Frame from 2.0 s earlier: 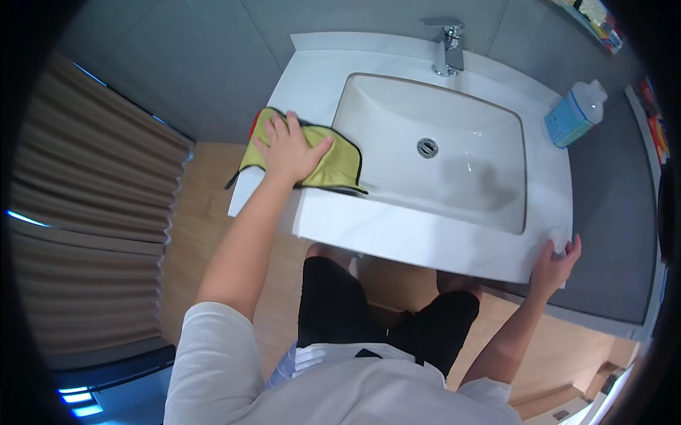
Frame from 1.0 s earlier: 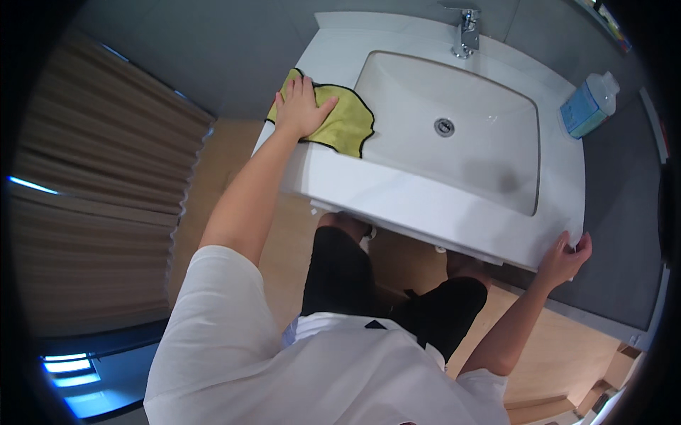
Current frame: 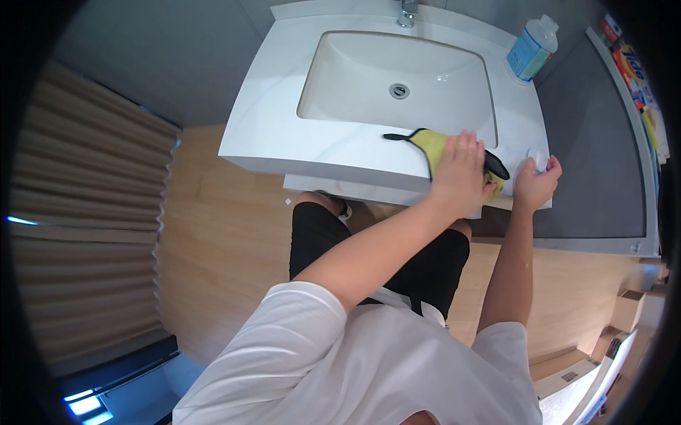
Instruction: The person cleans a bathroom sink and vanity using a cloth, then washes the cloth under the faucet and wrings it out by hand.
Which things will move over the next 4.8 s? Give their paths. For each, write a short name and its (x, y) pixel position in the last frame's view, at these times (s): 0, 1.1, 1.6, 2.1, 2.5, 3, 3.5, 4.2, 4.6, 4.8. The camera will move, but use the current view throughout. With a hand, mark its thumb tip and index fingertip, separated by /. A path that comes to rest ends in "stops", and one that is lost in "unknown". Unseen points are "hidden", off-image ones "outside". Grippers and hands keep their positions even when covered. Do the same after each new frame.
yellow and gray cleaning cloth: (447, 157) (336, 154) (448, 166) (351, 157) (291, 145) (292, 142) (291, 141) (290, 94) (309, 39) (335, 35)
plastic bottle with blue label: (531, 49) (531, 49) (531, 49) (531, 49) (531, 49) (531, 49) (531, 49) (531, 43) (548, 56) (564, 113)
white bottle cap: (538, 159) (539, 162) (536, 159) (530, 155) (568, 98) (556, 22) (549, 23) (556, 28) (594, 52) (616, 127)
left hand: (493, 183)/(477, 138) (357, 162)/(353, 122) (478, 187)/(479, 146) (364, 156)/(366, 120) (298, 138)/(289, 107) (308, 144)/(293, 109) (306, 146)/(292, 109) (300, 71)/(281, 52) (318, 20)/(294, 20) (344, 17)/(317, 16)
right hand: (532, 159)/(552, 158) (529, 161)/(552, 160) (527, 158)/(549, 159) (520, 157)/(546, 153) (560, 100)/(583, 96) (548, 21)/(556, 18) (539, 21)/(548, 17) (521, 53)/(562, 61) (545, 74)/(558, 79) (554, 135)/(569, 138)

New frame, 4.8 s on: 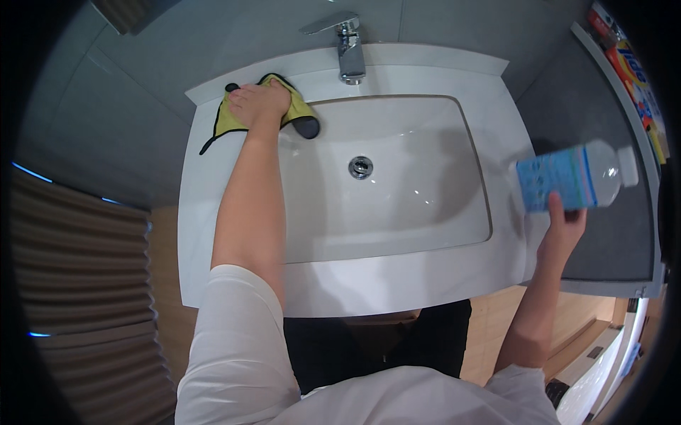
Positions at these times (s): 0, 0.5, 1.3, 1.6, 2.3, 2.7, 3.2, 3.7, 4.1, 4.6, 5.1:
yellow and gray cleaning cloth: (266, 106) (329, 103) (389, 103) (444, 93) (489, 121) (516, 189) (523, 231) (460, 95) (454, 106) (515, 227) (509, 243)
plastic bottle with blue label: (572, 177) (565, 210) (573, 244) (573, 251) (574, 248) (595, 290) (577, 317) (572, 311) (571, 313) (577, 342) (573, 353)
white bottle cap: (627, 167) (606, 185) (611, 241) (616, 264) (607, 250) (629, 279) (618, 299) (614, 307) (612, 310) (622, 326) (626, 313)
left hand: (271, 81)/(240, 86) (347, 87)/(330, 80) (405, 87)/(412, 66) (471, 91)/(477, 75) (519, 130)/(518, 116) (546, 213)/(539, 202) (548, 255)/(553, 230) (485, 99)/(484, 79) (482, 114)/(478, 87) (534, 247)/(547, 223) (521, 270)/(540, 253)
right hand: (554, 192)/(569, 183) (542, 227)/(565, 216) (536, 256)/(566, 249) (537, 269)/(567, 256) (536, 263)/(562, 250) (562, 310)/(580, 291) (554, 338)/(570, 315) (551, 339)/(563, 315) (550, 340)/(563, 319) (551, 367)/(567, 340) (550, 366)/(570, 338)

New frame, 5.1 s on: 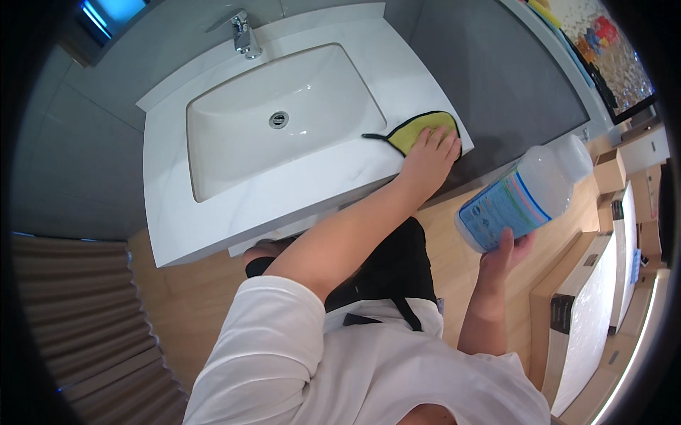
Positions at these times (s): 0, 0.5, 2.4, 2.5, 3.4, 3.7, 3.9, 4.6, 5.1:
yellow and gray cleaning cloth: (424, 138) (309, 182) (321, 177) (320, 181) (303, 258) (350, 253) (377, 192) (404, 155) (407, 125)
plastic bottle with blue label: (519, 199) (429, 42) (389, 11) stops
white bottle cap: (575, 157) outside hidden hidden hidden hidden hidden hidden hidden
left hand: (446, 160)/(458, 139) (336, 203)/(339, 168) (369, 189)/(356, 158) (365, 195)/(352, 165) (259, 261)/(249, 261) (286, 265)/(280, 259) (297, 213)/(293, 205) (347, 199)/(349, 185) (233, 197)/(216, 181)
right hand: (509, 231)/(525, 206) (428, 58)/(443, 50) (375, 201)/(381, 185) (371, 202)/(377, 186) (363, 249)/(362, 244) (422, 209)/(415, 206) (466, 140)/(456, 137) (423, 154)/(443, 131) (413, 101)/(442, 89)

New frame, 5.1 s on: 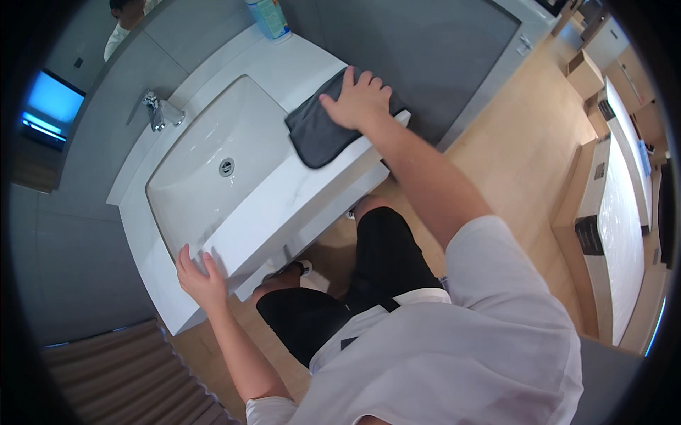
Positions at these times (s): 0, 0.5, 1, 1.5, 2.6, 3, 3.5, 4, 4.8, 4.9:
yellow and gray cleaning cloth: (335, 121) (340, 86) (370, 116) (367, 134) (379, 119) (290, 204) (203, 283) (164, 342) (253, 348) (258, 348)
left hand: (205, 254)/(186, 246) (206, 252)/(194, 246) (208, 250)/(198, 248) (211, 250)/(200, 248) (173, 302)/(156, 299) (175, 303)/(155, 300) (194, 371)/(188, 367) (242, 404)/(242, 397) (212, 369)/(220, 346) (218, 370)/(229, 344)
right hand: (328, 97)/(356, 69) (334, 74)/(357, 63) (380, 99)/(382, 100) (383, 132)/(402, 132) (396, 114)/(391, 111) (295, 197)/(323, 198) (202, 279)/(239, 283) (163, 329)/(159, 336) (249, 277)/(229, 318) (252, 283)/(234, 320)

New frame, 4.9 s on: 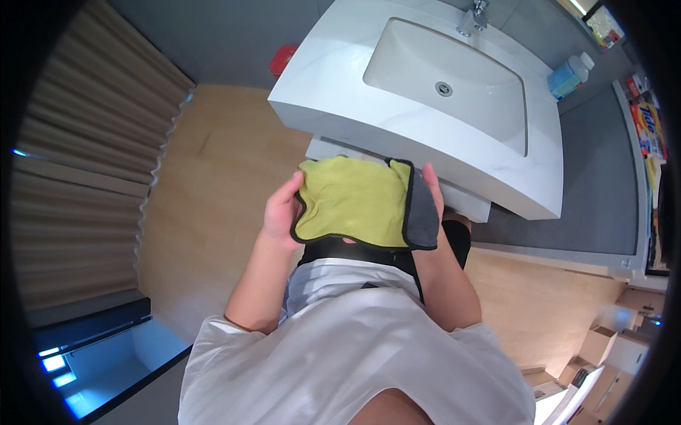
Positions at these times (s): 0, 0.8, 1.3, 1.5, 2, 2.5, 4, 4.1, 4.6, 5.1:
yellow and gray cleaning cloth: (362, 202) (329, 211) (411, 203) (413, 201) (402, 193) (411, 203) (438, 61) (395, 70) (376, 83) (368, 87)
left hand: (294, 170)/(338, 168) (277, 194)/(298, 175) (313, 170)/(344, 156) (336, 163)/(362, 155) (433, 233)/(428, 192) (391, 178)/(397, 181) (334, 92)/(326, 68) (333, 92)/(327, 68) (336, 94)/(329, 75) (334, 94)/(332, 81)
right hand: (426, 165)/(380, 163) (388, 204)/(371, 192) (504, 203)/(480, 185) (498, 200)/(475, 189) (457, 203)/(418, 182) (449, 195)/(416, 186) (440, 51)/(427, 55) (395, 64)/(385, 64) (375, 79)/(377, 65) (365, 92)/(363, 96)

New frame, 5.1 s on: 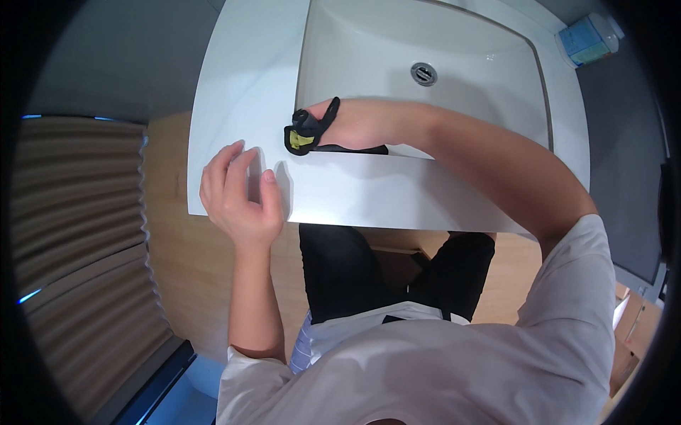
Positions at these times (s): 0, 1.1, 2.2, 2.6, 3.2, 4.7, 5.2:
yellow and gray cleaning cloth: (311, 130) (522, 133) (500, 43) (467, 29) outside (364, 43) (329, 20)
right hand: (308, 143)/(309, 144) (519, 142)/(505, 128) (506, 41)/(509, 36) (483, 28)/(486, 26) outside (367, 59)/(356, 53) (343, 36)/(330, 29)

